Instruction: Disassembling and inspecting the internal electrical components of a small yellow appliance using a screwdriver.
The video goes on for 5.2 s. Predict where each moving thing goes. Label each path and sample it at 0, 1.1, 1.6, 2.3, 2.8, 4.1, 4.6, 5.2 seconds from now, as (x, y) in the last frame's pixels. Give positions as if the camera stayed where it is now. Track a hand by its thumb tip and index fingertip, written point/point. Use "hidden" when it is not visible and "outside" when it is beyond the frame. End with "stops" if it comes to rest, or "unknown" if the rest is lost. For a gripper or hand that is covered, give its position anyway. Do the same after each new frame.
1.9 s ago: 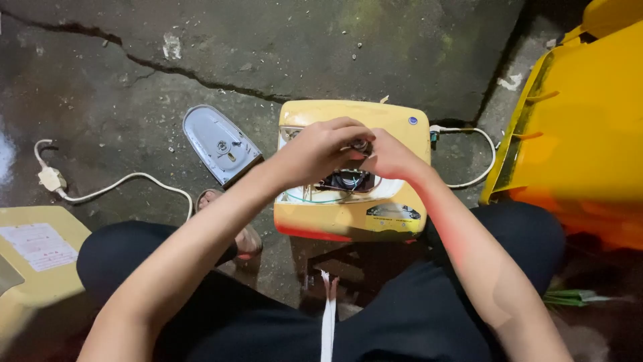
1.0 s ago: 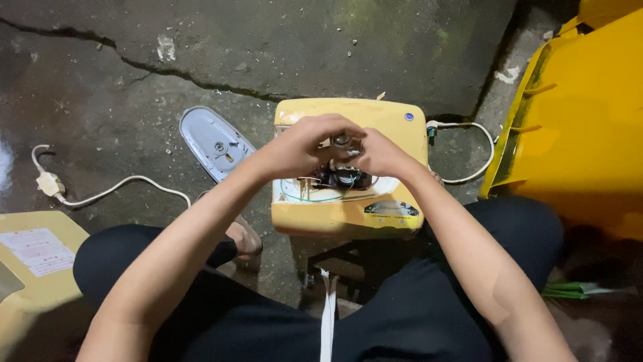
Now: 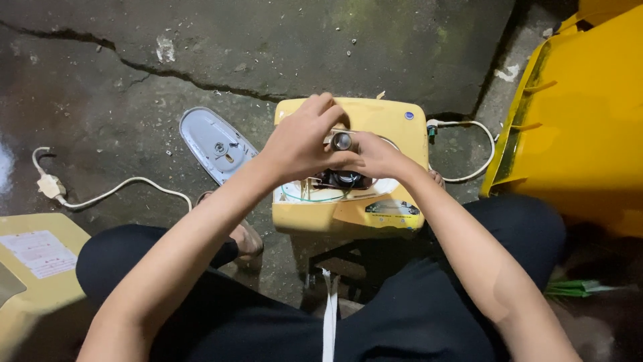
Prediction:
blue and white screwdriver with metal end cap: (341, 143) (342, 142) (344, 142) (341, 140) (338, 144) (336, 149) (355, 148) (344, 154)
left hand: (353, 161)/(346, 126) (357, 157)/(346, 126) (354, 166)/(375, 123) (353, 168)/(371, 115) (350, 161)/(343, 130) (358, 156)/(339, 147) (348, 162)/(370, 133) (354, 167)/(350, 146)
right hand: (330, 164)/(336, 162) (335, 166)/(338, 158) (333, 174)/(333, 158) (350, 169)/(344, 159) (339, 169)/(338, 161) (332, 163)/(345, 161) (339, 164)/(350, 168) (336, 164)/(344, 168)

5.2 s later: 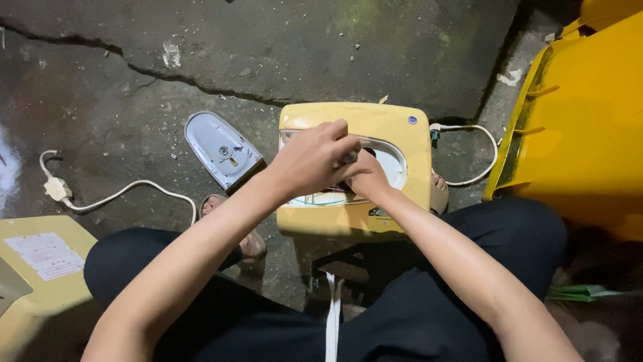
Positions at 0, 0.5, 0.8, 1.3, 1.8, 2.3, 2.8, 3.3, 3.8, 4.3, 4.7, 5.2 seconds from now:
blue and white screwdriver with metal end cap: (349, 158) (345, 157) (342, 152) (347, 153) (348, 151) (340, 150) (331, 144) (334, 145) (334, 157) (307, 107) (314, 89) (350, 114)
left hand: (358, 171)/(355, 149) (360, 171)/(354, 150) (362, 158)/(346, 143) (356, 166)/(362, 150) (357, 161)/(361, 148) (357, 171)/(351, 150) (358, 146)/(333, 134) (355, 155)/(343, 138) (334, 173)/(336, 157) (311, 83)/(300, 81) (277, 73)/(278, 90) (331, 134)/(318, 118)
right hand: (339, 168)/(348, 171) (341, 167)/(348, 171) (341, 168)/(348, 171) (341, 168)/(345, 170) (343, 156)/(339, 157) (340, 164)/(343, 167) (338, 164)/(336, 162) (343, 168)/(340, 166) (341, 169)/(339, 164) (339, 156)/(331, 143) (392, 89)/(394, 80) (419, 82)/(410, 86)

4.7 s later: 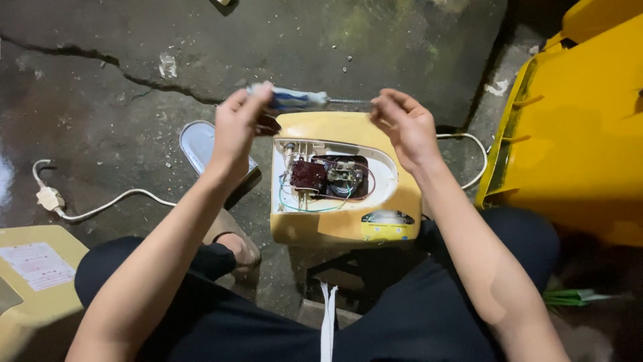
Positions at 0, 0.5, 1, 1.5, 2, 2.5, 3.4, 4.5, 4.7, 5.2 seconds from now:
blue and white screwdriver with metal end cap: (306, 100) (342, 124) (316, 115) (336, 154) (346, 156) (342, 151) (351, 164) (375, 157) (372, 157) (367, 156)
left hand: (271, 85)/(272, 100) (323, 143)/(310, 128) (294, 105)/(289, 105) (350, 159)/(343, 144) (358, 165)/(351, 149) (352, 158)/(345, 144) (355, 174)/(364, 153) (372, 179)/(388, 154) (372, 173)/(370, 156) (368, 176)/(375, 159)
right hand: (382, 99)/(384, 92) (408, 93)/(399, 97) (408, 101)/(403, 103) (409, 95)/(391, 111) (407, 97)/(390, 111) (404, 97)/(388, 111) (399, 94)/(383, 112) (373, 160)/(382, 156) (374, 161)/(377, 150) (362, 160)/(364, 143)

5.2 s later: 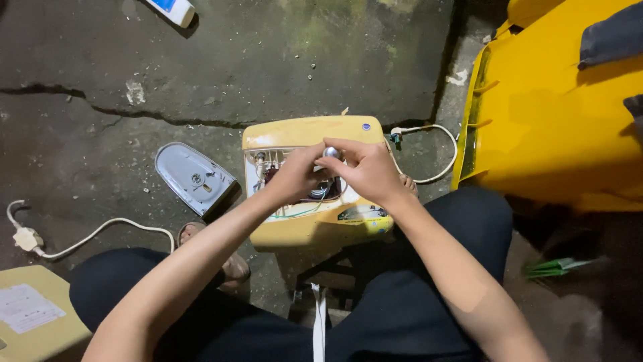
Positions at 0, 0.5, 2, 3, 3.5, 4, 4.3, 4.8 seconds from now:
left hand: (334, 175)/(339, 158) (337, 172)/(346, 142) (338, 170)/(331, 145) (347, 179)/(347, 150) (333, 171)/(338, 153) (346, 176)/(346, 158) (345, 177)/(345, 158) (339, 178)/(337, 163)
right hand: (324, 161)/(323, 144) (336, 149)/(336, 136) (318, 157)/(320, 131) (320, 160)/(316, 131) (323, 161)/(317, 130) (318, 158)/(315, 132) stops

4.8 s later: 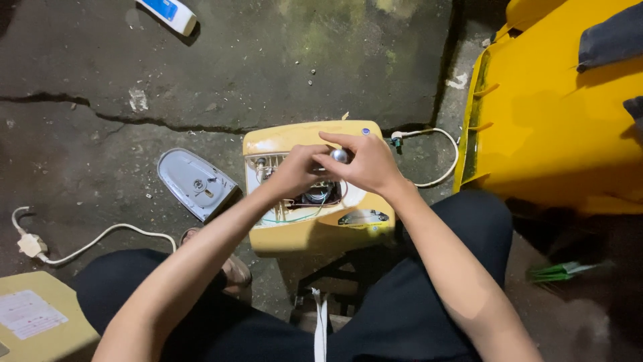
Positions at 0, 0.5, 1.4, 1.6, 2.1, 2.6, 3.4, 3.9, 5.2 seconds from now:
blue and white screwdriver with metal end cap: (338, 158) (331, 156) (330, 153) (327, 153) (322, 161) (322, 159) (319, 161) (322, 170) (294, 157)
left hand: (339, 181)/(338, 166) (342, 184)/(346, 154) (342, 181)/(345, 148) (337, 178)/(336, 153) (343, 176)/(327, 154) (331, 177)/(332, 155) (331, 177)/(324, 160) (333, 187)/(324, 161) (309, 153)/(288, 152)
right hand: (321, 158)/(319, 133) (318, 158)/(318, 133) (320, 157)/(318, 132) (321, 160)/(316, 134) (335, 134)/(319, 133) (329, 186)/(335, 175) (328, 179)/(330, 177) stops

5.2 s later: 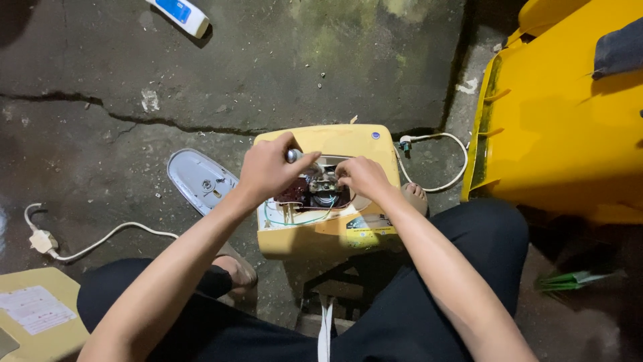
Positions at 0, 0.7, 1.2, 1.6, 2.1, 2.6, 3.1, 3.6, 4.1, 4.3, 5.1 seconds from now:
blue and white screwdriver with metal end cap: (303, 161) (298, 159) (303, 163) (299, 159) (243, 188) (298, 170) (303, 171) (301, 172) (301, 175) (300, 176) (291, 182)
left hand: (319, 158)/(298, 156) (304, 147)/(284, 150) (315, 155)/(295, 156) (309, 145)/(289, 150) (198, 114)/(230, 147) (323, 163)/(319, 154) (320, 166)/(322, 158) (316, 162)/(317, 160) (316, 167)/(316, 163) (312, 166)/(312, 164) (304, 178)/(304, 170)
right hand: (336, 184)/(335, 180) (334, 183)/(337, 181) (338, 183)/(342, 181) (339, 181)/(345, 178) (327, 147)/(324, 149) (316, 152)/(332, 161) (322, 155)/(335, 159) (320, 152)/(317, 156) (322, 157)/(318, 158) (322, 158)/(317, 158) (312, 166)/(307, 163)

